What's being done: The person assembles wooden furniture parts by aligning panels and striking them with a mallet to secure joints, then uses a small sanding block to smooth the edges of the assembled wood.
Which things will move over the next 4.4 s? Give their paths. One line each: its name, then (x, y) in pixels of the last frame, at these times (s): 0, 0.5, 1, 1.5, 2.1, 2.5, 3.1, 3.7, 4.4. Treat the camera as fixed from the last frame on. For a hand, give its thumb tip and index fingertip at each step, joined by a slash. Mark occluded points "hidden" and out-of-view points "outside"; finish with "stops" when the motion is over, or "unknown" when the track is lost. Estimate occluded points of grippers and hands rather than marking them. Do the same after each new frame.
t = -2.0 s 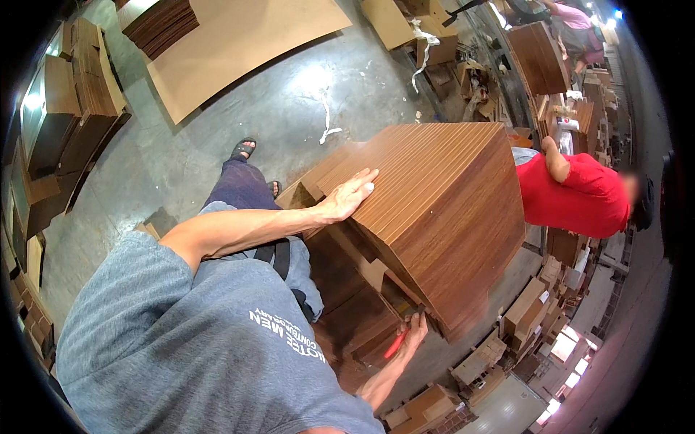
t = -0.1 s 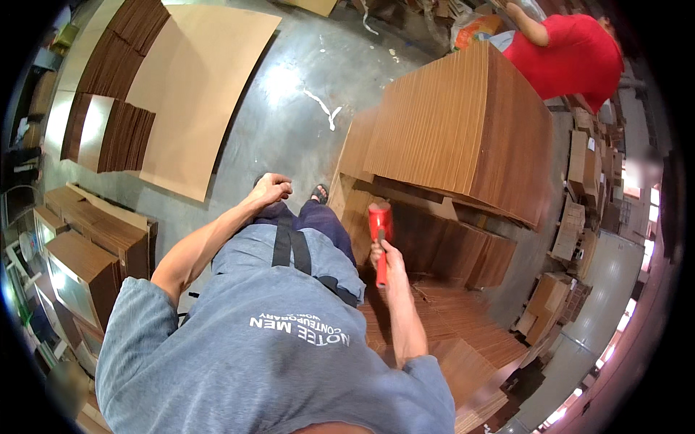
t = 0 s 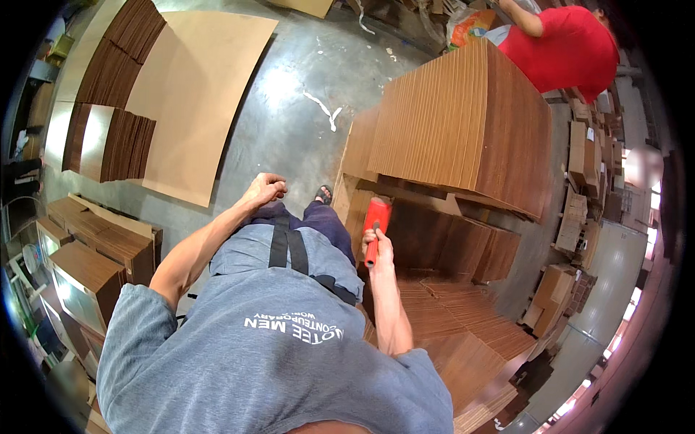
red rubber mallet: (377, 222) (373, 205) (364, 216) (358, 211) (360, 207) (364, 212) (373, 203) (365, 201) (361, 221)
left hand: (283, 186)/(285, 183) (276, 178)/(279, 180) (271, 144)/(275, 146) (257, 117)/(261, 120) (256, 106)/(257, 110) (262, 106)/(262, 111) (264, 109)/(265, 113) (265, 105)/(266, 110) (272, 106)/(270, 113)
right hand: (378, 228)/(374, 229) (371, 208)/(370, 207) (363, 215)/(359, 214) (356, 208)/(354, 208) (354, 200)/(351, 198) (357, 204)/(354, 203) (360, 199)/(361, 198) (351, 199)/(359, 197) (344, 217)/(347, 213)

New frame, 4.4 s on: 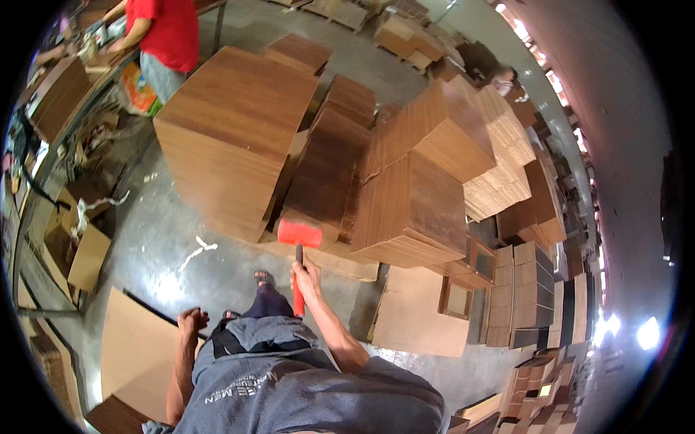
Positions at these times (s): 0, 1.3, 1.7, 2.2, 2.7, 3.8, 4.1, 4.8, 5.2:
red rubber mallet: (300, 247) (341, 185) (343, 179) stops
left hand: (197, 310)/(203, 312) (256, 233)/(250, 231) (288, 201)/(272, 193) (296, 192)/(270, 186) (296, 169)/(262, 180) (223, 139)/(198, 154) (201, 122)/(176, 138) (208, 126)/(184, 146) (253, 145)/(229, 164)
right hand: (295, 262)/(292, 259) (335, 201)/(337, 196) (333, 128)/(331, 125) (322, 76)/(310, 79) (308, 70)/(302, 79) (261, 61)/(256, 72) (246, 60)/(243, 70) (250, 60)/(247, 70) (288, 66)/(283, 74)

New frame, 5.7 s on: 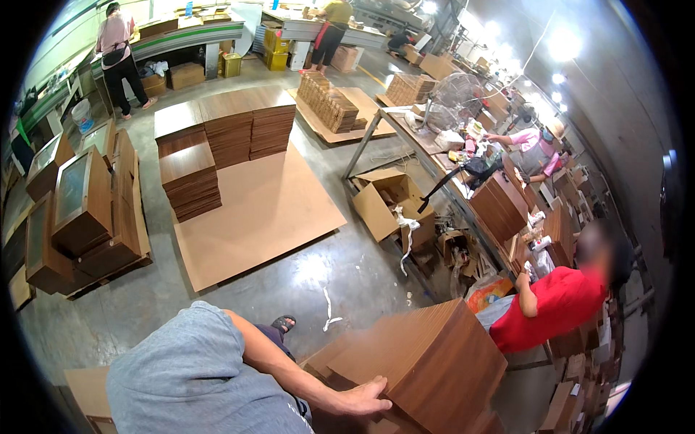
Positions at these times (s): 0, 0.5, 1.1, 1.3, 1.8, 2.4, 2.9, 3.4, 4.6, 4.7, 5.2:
red rubber mallet: outside outside outside outside outside outside (301, 388) (294, 245) (319, 277) (335, 287) (348, 309)
left hand: (388, 402)/(380, 390) (386, 410)/(381, 391) (376, 408)/(377, 382) (367, 414)/(373, 384) (329, 383)/(335, 379) (295, 359)/(297, 359) (290, 318)/(295, 323) (281, 279)/(277, 286) (312, 284)/(314, 288) (325, 296)/(326, 299) (351, 312)/(350, 311)
right hand: outside outside outside outside outside outside (288, 427)/(286, 429) (268, 297)/(279, 296) (476, 311)/(475, 312) (474, 312)/(470, 315) (470, 306)/(462, 323)

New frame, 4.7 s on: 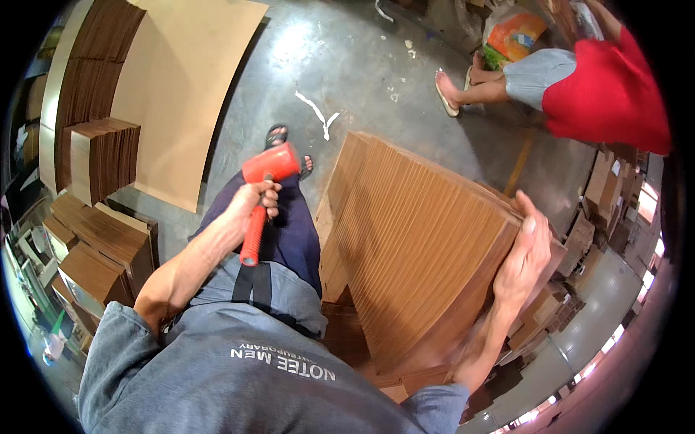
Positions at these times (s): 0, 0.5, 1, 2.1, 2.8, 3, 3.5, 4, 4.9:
red rubber mallet: (267, 180) (315, 170) (330, 154) (331, 134) (350, 152) (342, 150) (342, 150) (347, 162) (355, 169)
left hand: (271, 182)/(275, 187) (320, 176)/(319, 175) (335, 156)/(335, 163) (334, 139)/(333, 140) (345, 163)/(345, 165) (342, 161)/(341, 163) (345, 162)/(346, 164) (356, 168)/(357, 171) (370, 173)/(370, 175)
right hand: (533, 217)/(524, 195) (526, 224)/(509, 214) (527, 232)/(505, 223) (527, 229)/(503, 226) (522, 235)/(503, 227) (522, 235)/(502, 227) (523, 233)/(502, 225) (523, 232)/(503, 223) (523, 227)/(503, 218)

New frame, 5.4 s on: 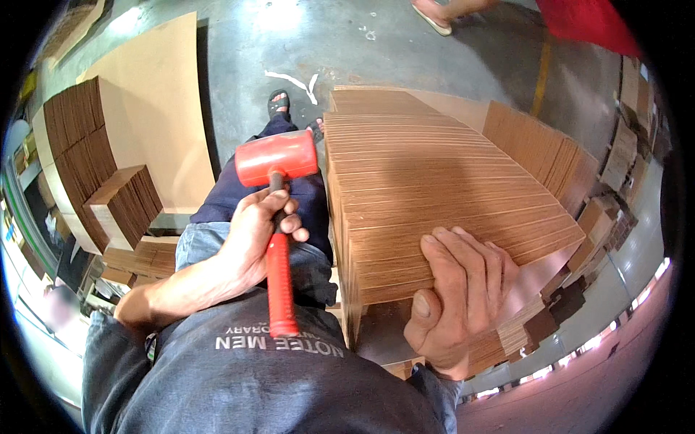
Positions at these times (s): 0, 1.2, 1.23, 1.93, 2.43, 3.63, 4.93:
red rubber mallet: (277, 182) (287, 148) (286, 148) (280, 200) (253, 192) (222, 270) (225, 286)
left hand: (287, 192)/(291, 193) (293, 150)/(293, 147) (293, 150)/(292, 147) (284, 209)/(296, 207) (252, 197)/(268, 196) (225, 275)/(230, 272) (227, 290)/(232, 287)
right hand: (415, 287)/(434, 241) (422, 264)/(435, 238) (422, 264)/(435, 238) (438, 281)/(441, 252) (432, 279)/(435, 255) (465, 221)/(469, 188) (461, 335)/(496, 323)

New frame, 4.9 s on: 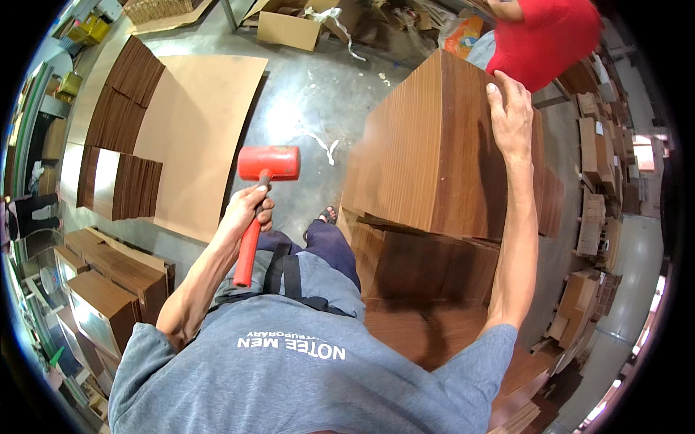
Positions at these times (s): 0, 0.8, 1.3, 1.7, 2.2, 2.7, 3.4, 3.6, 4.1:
red rubber mallet: (265, 181) (364, 114) (365, 110) (364, 111) (365, 111) (368, 113) (365, 105) (371, 107) (361, 111)
left hand: (265, 186)/(269, 190) (370, 118)/(370, 119) (370, 118)/(371, 123) (371, 118)/(372, 122) (371, 120)/(373, 125) (374, 125)/(375, 128) (376, 120)/(377, 122) (380, 122)/(381, 118) (370, 122)/(373, 127)
right hand: (493, 87)/(499, 74) (471, 89)/(479, 70) stops

